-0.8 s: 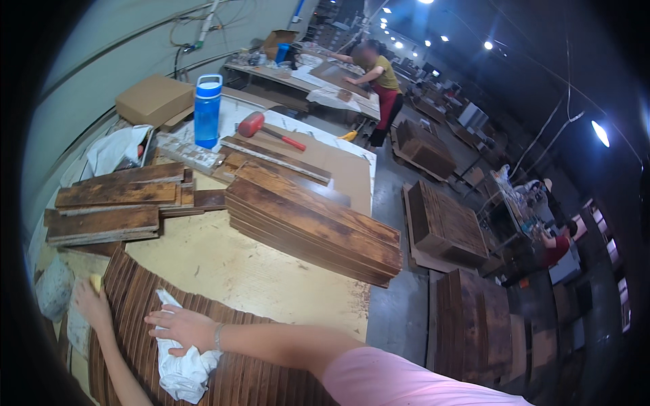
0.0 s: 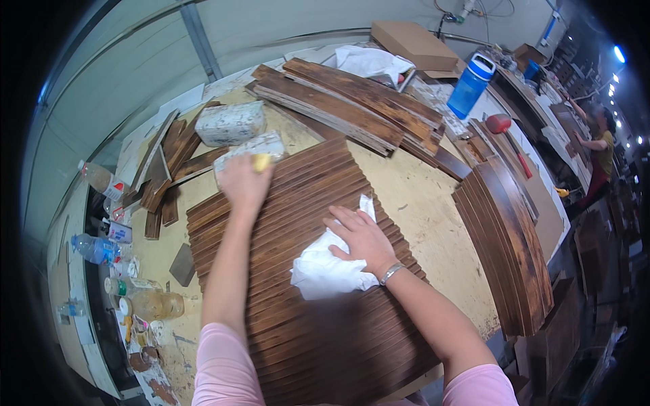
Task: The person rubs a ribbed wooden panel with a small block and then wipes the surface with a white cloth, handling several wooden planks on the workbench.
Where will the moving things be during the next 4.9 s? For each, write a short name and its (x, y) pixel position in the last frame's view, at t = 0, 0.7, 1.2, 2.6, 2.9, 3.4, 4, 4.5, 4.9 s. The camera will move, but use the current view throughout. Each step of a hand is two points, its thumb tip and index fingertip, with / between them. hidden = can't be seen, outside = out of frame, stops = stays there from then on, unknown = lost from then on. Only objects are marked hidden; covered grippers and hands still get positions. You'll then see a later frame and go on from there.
small yellow sanding block: (261, 162) (272, 160) (344, 135) (227, 193) (238, 193) (215, 200) (204, 206) (209, 211) (184, 230)
left hand: (266, 167)/(249, 161) (282, 163)/(266, 157) (350, 141)/(332, 134) (226, 203)/(217, 191) (231, 199)/(230, 183) (211, 201)/(215, 190) (196, 212)/(201, 200) (202, 221)/(207, 204) (178, 239)/(184, 222)

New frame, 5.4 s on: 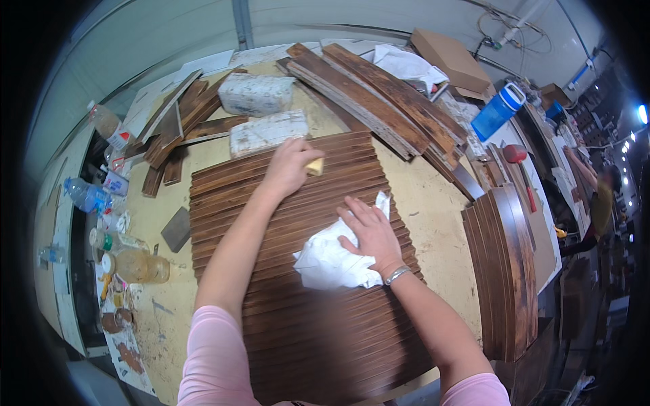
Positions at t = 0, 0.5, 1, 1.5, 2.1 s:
small yellow sanding block: (315, 165) (341, 164) (191, 206) (187, 221) (148, 346)
left hand: (304, 165)/(318, 155) (329, 163)/(346, 155) (182, 206)/(194, 193) (185, 224)/(192, 207) (151, 353)/(143, 346)
right hand: (340, 237)/(341, 209) (338, 237)/(340, 209) (343, 233)/(342, 205) (347, 231)/(346, 203) (357, 221)/(352, 197)

